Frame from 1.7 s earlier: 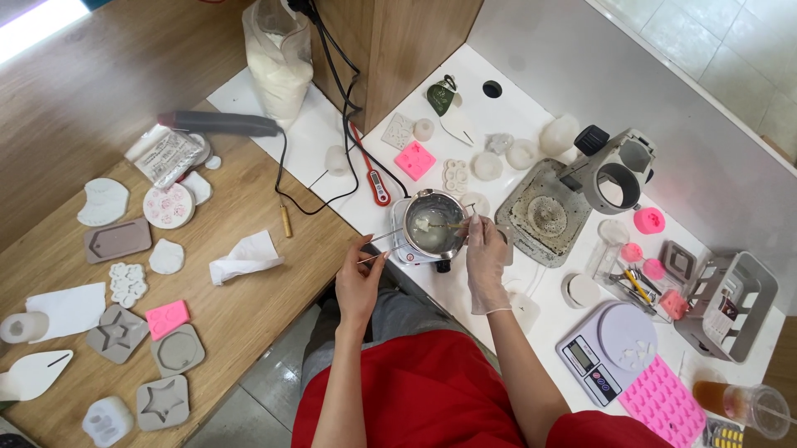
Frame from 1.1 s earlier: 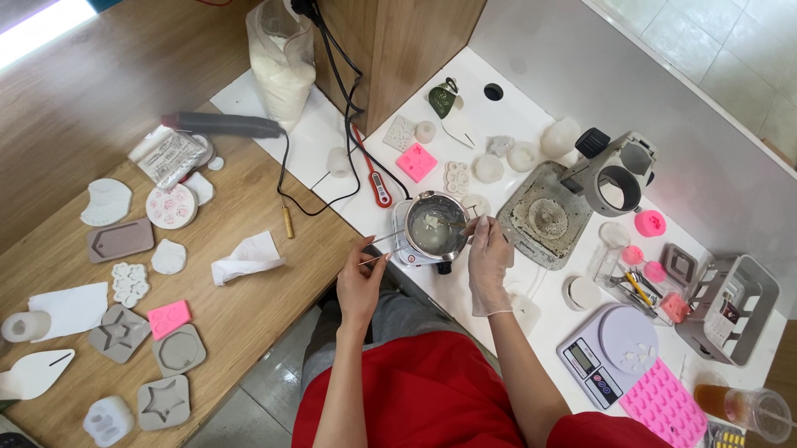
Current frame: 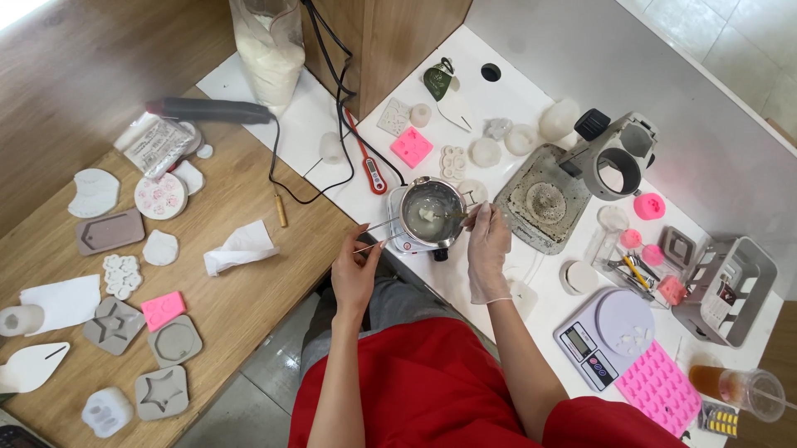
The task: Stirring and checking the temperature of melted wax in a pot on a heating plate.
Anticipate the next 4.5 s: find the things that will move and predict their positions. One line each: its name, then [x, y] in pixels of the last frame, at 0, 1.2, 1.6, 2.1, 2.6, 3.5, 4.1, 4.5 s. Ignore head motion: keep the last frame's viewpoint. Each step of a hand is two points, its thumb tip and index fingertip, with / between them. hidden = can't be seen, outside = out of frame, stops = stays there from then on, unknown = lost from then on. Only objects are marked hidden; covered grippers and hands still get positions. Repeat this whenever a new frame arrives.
left hand: [380, 244]/[366, 226] [379, 244]/[365, 227] [380, 244]/[365, 226] [382, 246]/[366, 228] [337, 249]/[308, 234] [325, 296]/[327, 253] [327, 290]/[327, 249] [329, 291]/[330, 248]
right hand: [488, 202]/[469, 217] [492, 200]/[473, 213] [486, 202]/[467, 213] [484, 206]/[467, 217] [477, 202]/[461, 211] [462, 196]/[448, 206] stops

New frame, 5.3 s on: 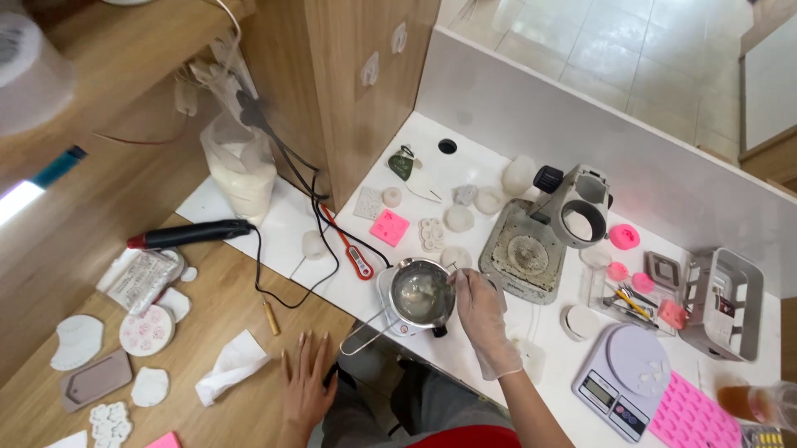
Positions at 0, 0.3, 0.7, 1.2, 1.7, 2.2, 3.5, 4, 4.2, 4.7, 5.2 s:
thin wooden stirring stick: [442, 285] [442, 311] [441, 310] [446, 309] [436, 297] [435, 293] [438, 298] [436, 298] [437, 298] [422, 315] [441, 302]
left hand: [336, 375]/[324, 335] [340, 379]/[337, 338] [337, 385]/[335, 343] [342, 384]/[339, 341] stops
right hand: [460, 275]/[452, 286] [459, 303]/[452, 308] [464, 310]/[452, 317] [469, 299]/[456, 309] [462, 285]/[449, 297] [455, 277]/[446, 294] [459, 287]/[447, 299] [458, 288]/[448, 301] [453, 290]/[447, 303] [426, 305]/[423, 317] [450, 296]/[450, 312]

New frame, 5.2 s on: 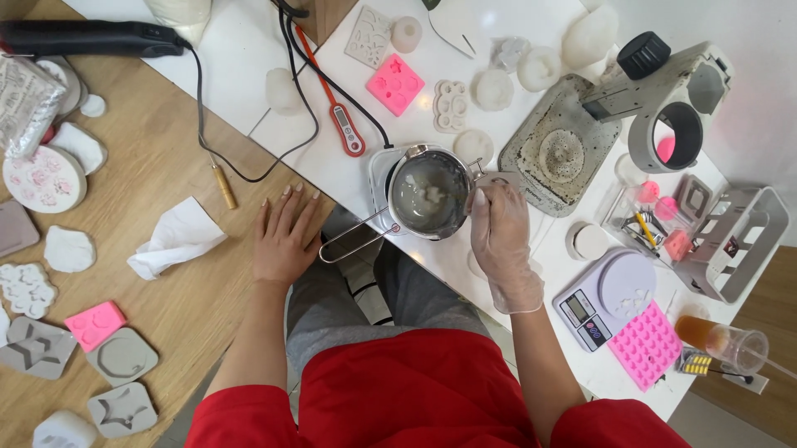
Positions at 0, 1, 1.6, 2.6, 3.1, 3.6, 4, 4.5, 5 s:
thin wooden stirring stick: [462, 194] [453, 184] [447, 199] [442, 195] [443, 195] [446, 196] [455, 187] [450, 201] [438, 197]
right hand: [477, 191]/[469, 208] [482, 182]/[463, 193] [470, 193]/[456, 206] [473, 188]/[456, 205] [475, 184]/[457, 201] [472, 182]/[454, 204] [496, 170]/[469, 187] [480, 184]/[463, 210] [469, 183]/[453, 202]

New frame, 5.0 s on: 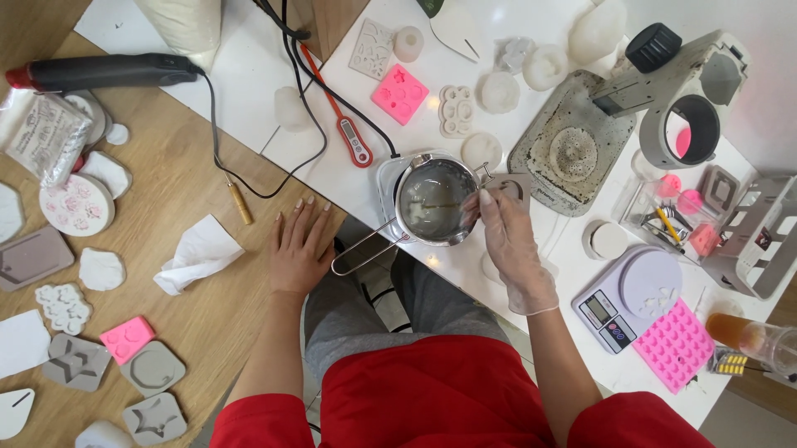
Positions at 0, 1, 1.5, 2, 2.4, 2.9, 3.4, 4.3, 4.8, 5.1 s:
thin wooden stirring stick: [448, 205] [451, 204] [462, 192] [475, 175] [457, 146] [444, 134] [445, 133] [456, 129] [451, 119] [447, 113]
left hand: [330, 239]/[330, 205] [331, 236]/[331, 203] [331, 237]/[331, 203] [334, 233]/[334, 194] [348, 214]/[312, 183] [329, 177]/[332, 175] [300, 157]/[342, 138] [290, 144]/[330, 125] stops
right hand: [479, 191]/[464, 209] [477, 204]/[456, 213] [491, 188]/[470, 202] [493, 163]/[488, 178] [471, 133]/[453, 160] [479, 123]/[457, 133] [476, 119]/[453, 133] [491, 119]/[463, 130] [471, 119]/[453, 121] [478, 102]/[454, 105]

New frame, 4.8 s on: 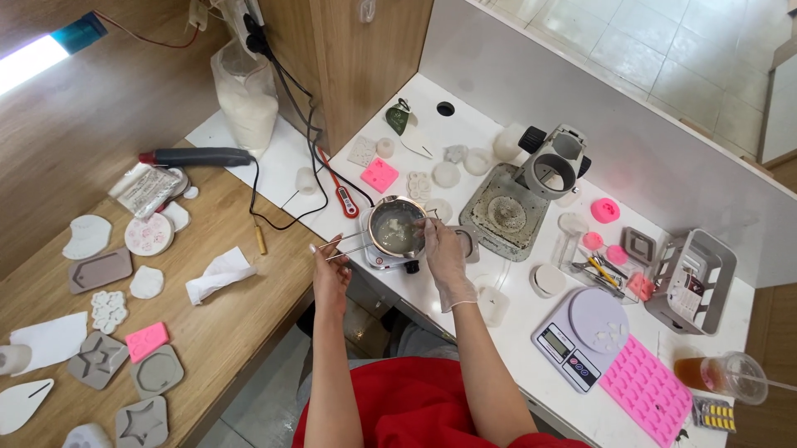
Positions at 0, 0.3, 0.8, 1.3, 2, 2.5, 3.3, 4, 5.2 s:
right hand: [427, 221]/[419, 227] [432, 213]/[419, 217] [445, 216]/[433, 220] stops

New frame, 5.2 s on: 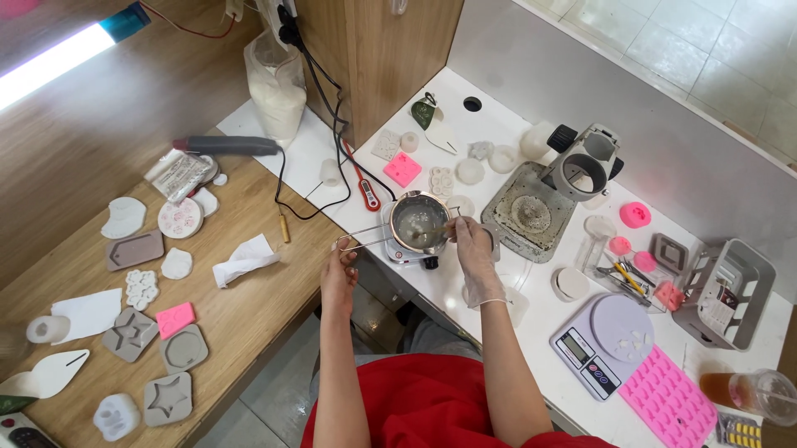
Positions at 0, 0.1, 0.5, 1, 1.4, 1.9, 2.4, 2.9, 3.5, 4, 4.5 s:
left hand: [332, 244]/[346, 240] [336, 244]/[343, 242] [391, 231]/[380, 209] [395, 239]/[380, 217] [386, 237]/[371, 218] [384, 239]/[370, 218] [382, 246]/[369, 223] [382, 246]/[372, 226] [379, 246]/[367, 225] [374, 247]/[363, 224] [372, 242]/[360, 222]
right hand: [459, 219]/[445, 224] [469, 218]/[453, 220] [457, 218]/[445, 221] [445, 226]/[440, 221] [455, 210]/[454, 215] [457, 216]/[443, 223] [453, 218]/[438, 222] [456, 215]/[441, 225] [460, 213]/[444, 225] [463, 213]/[446, 220] [468, 211]/[453, 221]

